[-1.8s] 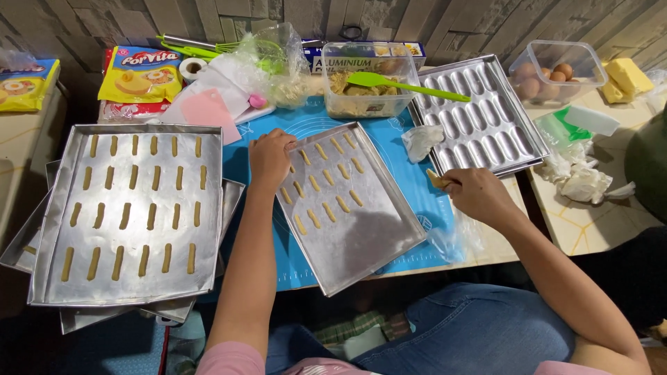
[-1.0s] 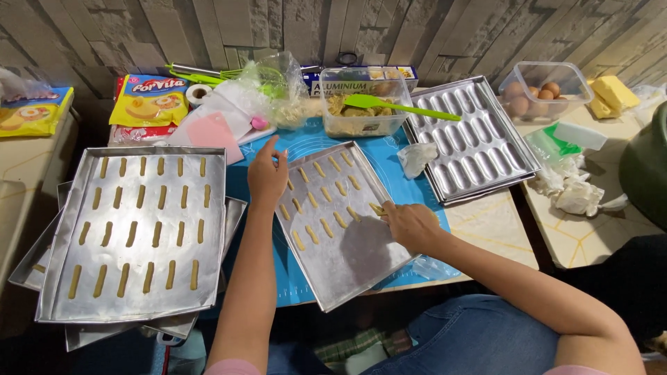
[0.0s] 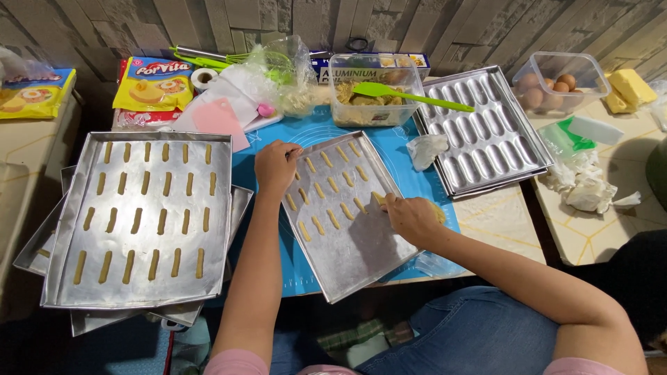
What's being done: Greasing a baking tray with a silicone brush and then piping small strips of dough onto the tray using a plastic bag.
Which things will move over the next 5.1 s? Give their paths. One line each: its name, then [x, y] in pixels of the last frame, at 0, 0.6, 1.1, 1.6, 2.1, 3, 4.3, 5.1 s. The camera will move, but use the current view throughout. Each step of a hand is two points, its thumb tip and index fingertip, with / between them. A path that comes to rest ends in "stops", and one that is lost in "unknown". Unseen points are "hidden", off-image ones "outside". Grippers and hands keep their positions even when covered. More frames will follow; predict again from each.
plastic piping bag of dough: [427, 217] [428, 217] [429, 219] [431, 220] [431, 222] [431, 224] [464, 215] [420, 228]
left hand: [298, 149]/[297, 148] [297, 149]/[297, 148] [298, 148]/[297, 148] [299, 149]/[297, 149] [298, 149]/[297, 148] [297, 149]/[297, 149] [290, 150]/[291, 148] [314, 144]/[319, 144]
right hand: [393, 207]/[395, 213] [397, 211]/[396, 214] [400, 222]/[398, 214] [403, 221]/[403, 217] [405, 222]/[404, 222] [404, 220]/[404, 227] [466, 190]/[458, 194] [427, 192]/[411, 200]

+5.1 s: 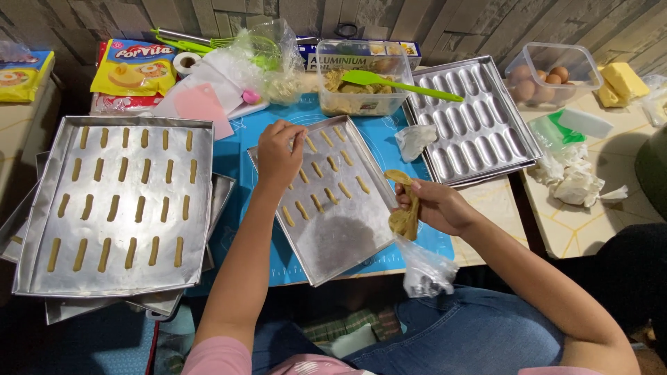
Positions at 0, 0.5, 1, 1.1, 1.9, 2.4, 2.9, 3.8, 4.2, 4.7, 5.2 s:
small metal baking tray: [330, 200] [330, 200] [329, 199] [331, 201] [339, 198] stops
plastic piping bag of dough: [406, 220] [402, 218] [388, 209] [386, 209] [418, 254] [397, 280] [378, 281] [364, 282] stops
left hand: [301, 133]/[306, 133] [322, 146]/[326, 145] [286, 132]/[291, 130] [279, 133]/[282, 130] [281, 138]/[282, 141] stops
right hand: [414, 183]/[398, 191] [390, 180]/[389, 195] [385, 169]/[385, 195] [383, 178]/[377, 196] [395, 221]/[394, 223] [350, 254]/[364, 255] [338, 256]/[347, 258] [330, 254]/[346, 256] [332, 254]/[345, 253] [331, 257]/[348, 258] [336, 261]/[349, 263]

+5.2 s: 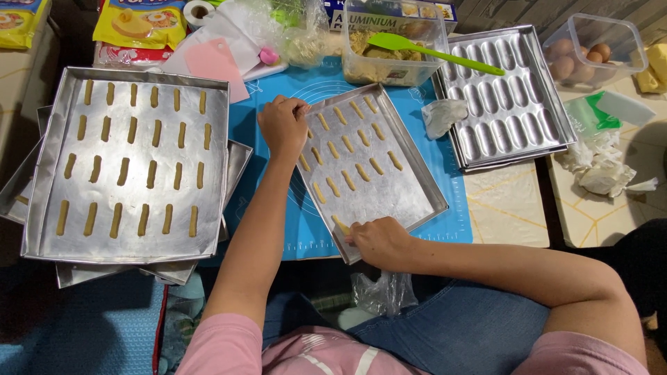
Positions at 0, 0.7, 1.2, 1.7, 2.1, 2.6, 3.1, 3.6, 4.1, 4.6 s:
right hand: [351, 238]/[363, 240] [361, 243]/[366, 246] [362, 246]/[370, 250] [364, 248]/[373, 251] [382, 232]/[391, 235] [381, 227]/[386, 226] [373, 234]/[376, 228] [368, 234]/[369, 224] [367, 235]/[368, 223] [370, 241]/[373, 227]

